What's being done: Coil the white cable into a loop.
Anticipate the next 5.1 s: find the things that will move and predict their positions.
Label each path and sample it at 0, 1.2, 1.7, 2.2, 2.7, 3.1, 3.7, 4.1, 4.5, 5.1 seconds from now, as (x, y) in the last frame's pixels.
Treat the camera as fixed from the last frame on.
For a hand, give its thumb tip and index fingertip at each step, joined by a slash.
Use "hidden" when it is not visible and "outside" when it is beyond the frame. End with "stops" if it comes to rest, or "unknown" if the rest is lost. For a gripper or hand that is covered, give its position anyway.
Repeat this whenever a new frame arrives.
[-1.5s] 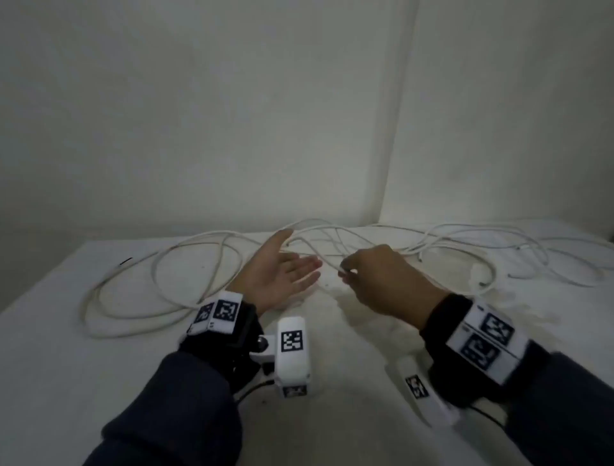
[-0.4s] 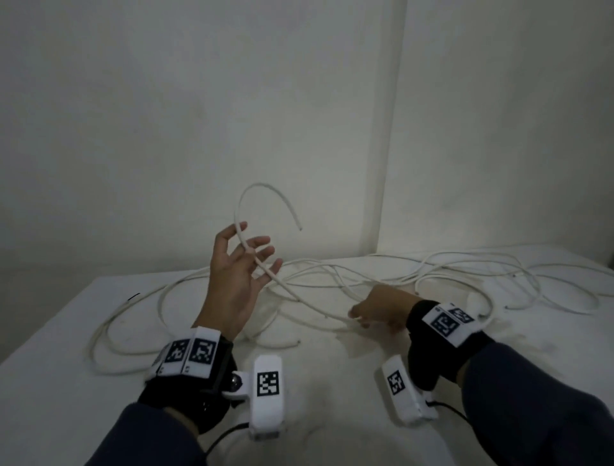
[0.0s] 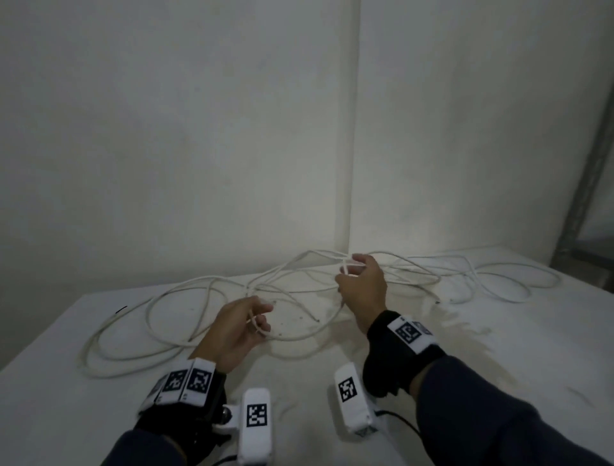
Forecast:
white cable: (299, 336) (266, 320) (289, 307) (311, 383) (321, 374) (316, 377) (304, 373) (310, 355) (281, 385) (286, 397)
left hand: (260, 299)/(263, 301) (186, 253)/(196, 258) (163, 251)/(179, 246) (204, 249)/(219, 239) (250, 264)/(223, 249) (287, 384)/(272, 381) (227, 262)/(232, 262) (268, 315)/(266, 346) (224, 343)/(224, 328) (243, 357)/(253, 357)
right hand: (337, 276)/(344, 261) (328, 239)/(327, 241) (389, 224)/(393, 223) (438, 339)/(433, 324) (416, 304)/(418, 306) (409, 287)/(401, 288) (407, 310)/(398, 296) (363, 322)/(373, 308) (346, 332)/(348, 327) (350, 311)/(342, 320)

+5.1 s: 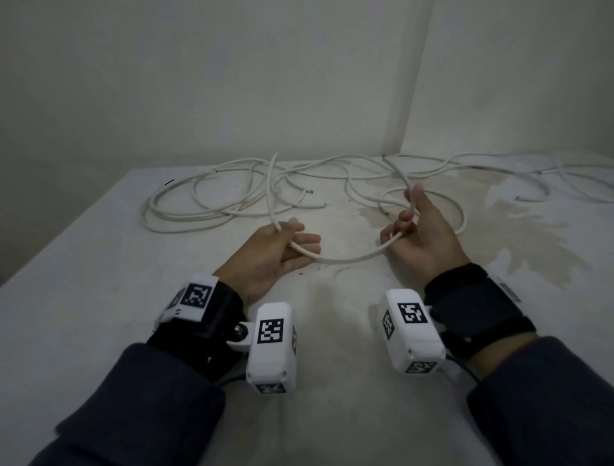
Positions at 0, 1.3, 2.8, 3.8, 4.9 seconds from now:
white cable: (338, 261) (316, 212) (337, 271) (323, 272) (330, 252)
left hand: (297, 219)/(306, 223) (321, 213)/(330, 209) (335, 206)/(357, 207) (331, 204)/(321, 220) (324, 194)/(330, 209)
right hand: (413, 185)/(403, 194) (327, 242)/(329, 223) (351, 189)/(348, 214) (328, 220)/(336, 206) (364, 186)/(364, 210)

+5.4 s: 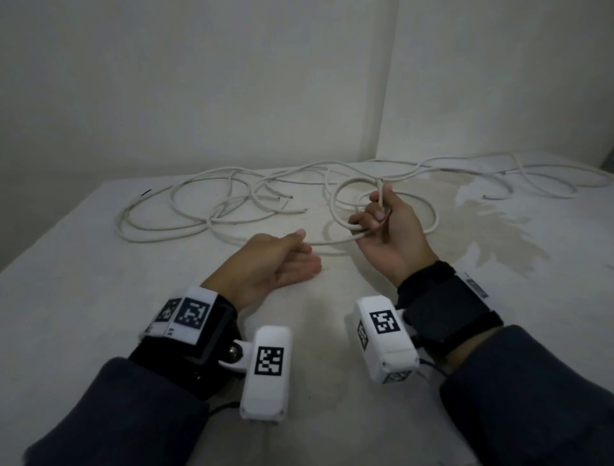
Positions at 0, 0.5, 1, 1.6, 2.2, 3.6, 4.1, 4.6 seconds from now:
white cable: (341, 226) (301, 242) (297, 230) (300, 231) (300, 238) (290, 242) (290, 230) (290, 227)
left hand: (308, 230)/(315, 253) (273, 192)/(289, 186) (292, 199)/(311, 190) (288, 204)/(316, 200) (306, 206)/(313, 210) (300, 201)/(290, 224) (290, 186)/(290, 208) (266, 175)/(277, 205)
right hand: (384, 183)/(374, 197) (335, 182)/(328, 208) (328, 195)/(334, 213) (311, 202)/(308, 163) (307, 204)/(312, 203) (310, 203)/(311, 206) (315, 199)/(314, 214) (305, 201)/(281, 217)

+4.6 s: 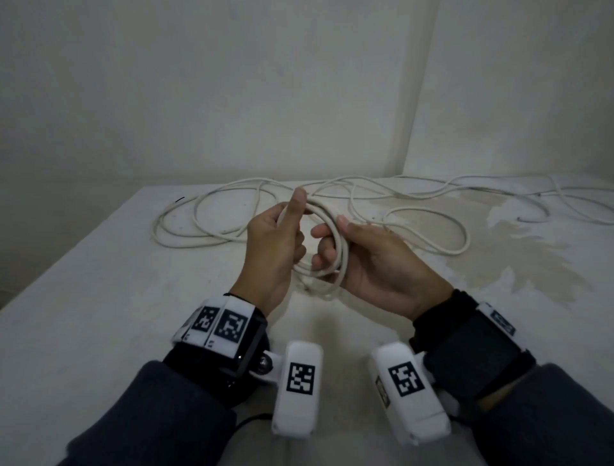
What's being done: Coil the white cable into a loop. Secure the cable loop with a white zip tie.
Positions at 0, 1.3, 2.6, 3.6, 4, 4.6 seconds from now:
white cable: (321, 242) (347, 226) (330, 257) (332, 267) (333, 274) (438, 279)
left hand: (301, 190)/(310, 219) (317, 213)/(329, 196) (316, 223)/(339, 218) (324, 233)/(338, 239) (324, 238)/(334, 245) (425, 237)/(438, 252)
right hand: (338, 217)/(314, 232) (375, 207)/(380, 228) (350, 228)/(335, 220) (336, 235)/(336, 238) (333, 245)/(330, 242) (441, 249)/(441, 245)

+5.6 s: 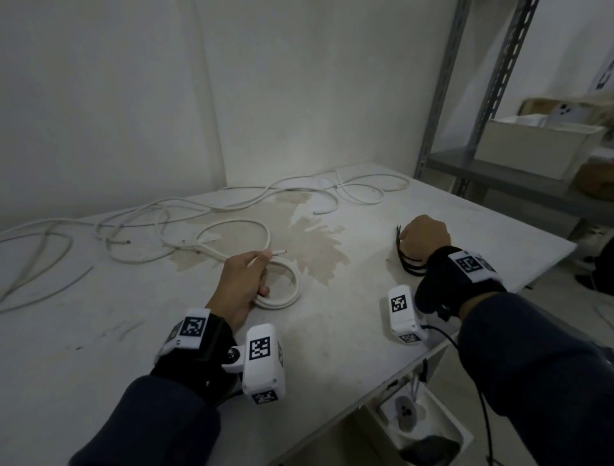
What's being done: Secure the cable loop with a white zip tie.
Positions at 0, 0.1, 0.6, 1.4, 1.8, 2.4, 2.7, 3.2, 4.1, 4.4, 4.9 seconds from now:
white cable: (278, 284) (278, 285) (187, 304) (106, 337) (104, 338) (112, 333) (107, 333) (114, 325) (103, 324) (98, 325) (99, 326)
white zip tie: hidden hidden (166, 248) (31, 288) (68, 293) (61, 292) (58, 291) (40, 292) (20, 293) (14, 302) (14, 306)
left hand: (267, 250)/(276, 261) (266, 250)/(276, 260) (178, 262)/(184, 274) (98, 297)/(96, 305) (102, 295)/(92, 307) (99, 281)/(95, 303) (94, 283)/(94, 301) (98, 288)/(96, 281) (88, 281)/(88, 277) (85, 281)/(81, 276) (84, 278)/(86, 274)
right hand: (405, 236)/(406, 239) (405, 234)/(402, 231) (190, 249)/(194, 241) (90, 308)/(90, 297) (105, 308)/(110, 294) (105, 293)/(103, 285) (101, 295)/(103, 286) (97, 277)/(98, 280) (95, 271)/(75, 255) (92, 276)/(75, 268) (85, 282)/(70, 268)

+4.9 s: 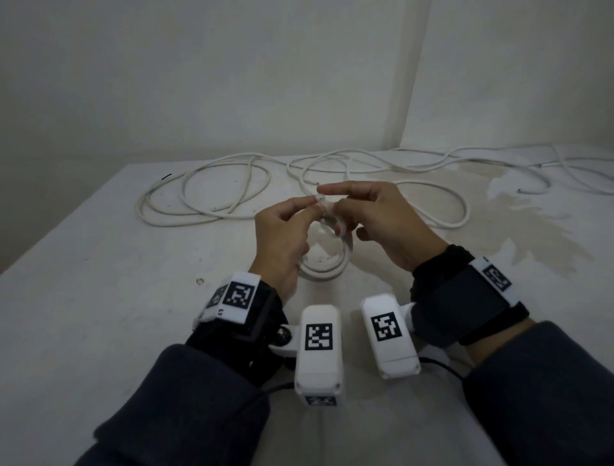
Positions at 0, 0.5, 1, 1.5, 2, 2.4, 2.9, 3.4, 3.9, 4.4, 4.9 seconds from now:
white cable: (325, 251) (326, 251) (329, 251) (329, 253) (331, 255) (331, 255) (336, 257) (350, 265) (343, 262) (341, 258) (361, 260)
white zip tie: (325, 206) (326, 207) (335, 207) (331, 210) (334, 210) (334, 210) (340, 206) (364, 205) (348, 201) (352, 187) (377, 193)
left hand: (323, 202)/(324, 198) (324, 204)/(325, 200) (330, 204)/(333, 200) (326, 208)/(328, 202) (330, 210)/(332, 201) (330, 210)/(334, 202) (334, 213)/(341, 205) (349, 217)/(361, 225) (336, 223)/(346, 225) (346, 206)/(352, 218) (374, 213)/(374, 225)
right hand: (330, 205)/(317, 189) (334, 205)/(321, 193) (334, 196)/(329, 193) (328, 212)/(325, 192) (330, 213)/(327, 195) (334, 213)/(330, 195) (346, 180)/(343, 182) (372, 179)/(369, 183) (349, 184)/(347, 190) (344, 194)/(340, 192) (370, 198)/(372, 199)

